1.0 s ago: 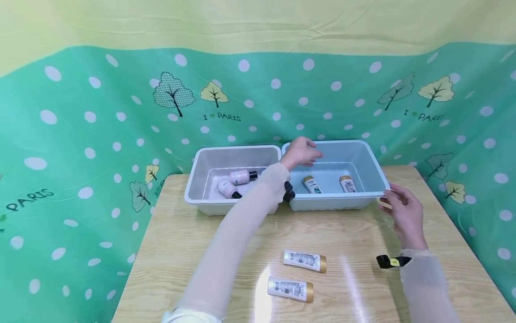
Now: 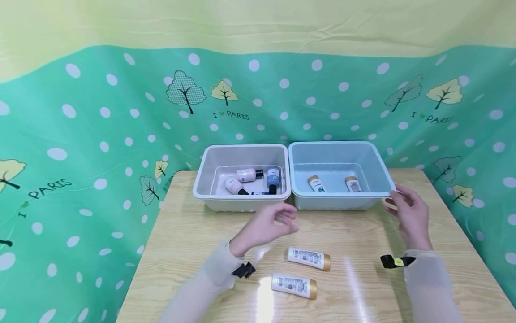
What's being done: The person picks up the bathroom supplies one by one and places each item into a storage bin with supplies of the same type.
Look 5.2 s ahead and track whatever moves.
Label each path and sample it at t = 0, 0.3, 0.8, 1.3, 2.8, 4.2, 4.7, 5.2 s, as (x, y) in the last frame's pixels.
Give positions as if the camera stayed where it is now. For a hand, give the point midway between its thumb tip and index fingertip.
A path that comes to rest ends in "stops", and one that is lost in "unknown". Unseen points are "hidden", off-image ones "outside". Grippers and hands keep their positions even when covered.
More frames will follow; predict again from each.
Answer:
white conditioner tube with gold cap: (293, 285) (293, 285) (293, 285) (293, 285) (295, 278) (325, 178) (336, 154) (331, 157)
left hand: (297, 222) (286, 247) (281, 272) (279, 284) (280, 272) (307, 176) (324, 149) (323, 152)

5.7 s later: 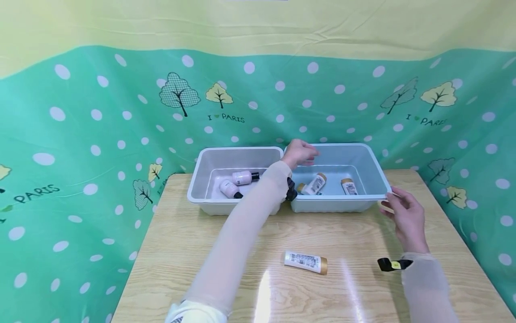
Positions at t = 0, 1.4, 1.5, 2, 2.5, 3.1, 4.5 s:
white conditioner tube with gold cap: (306, 262) (306, 262) (306, 262) (306, 262) (305, 263) (305, 262) (313, 234)
left hand: (317, 152) (293, 239) (292, 242) (289, 250) (288, 257) (289, 261) (294, 231)

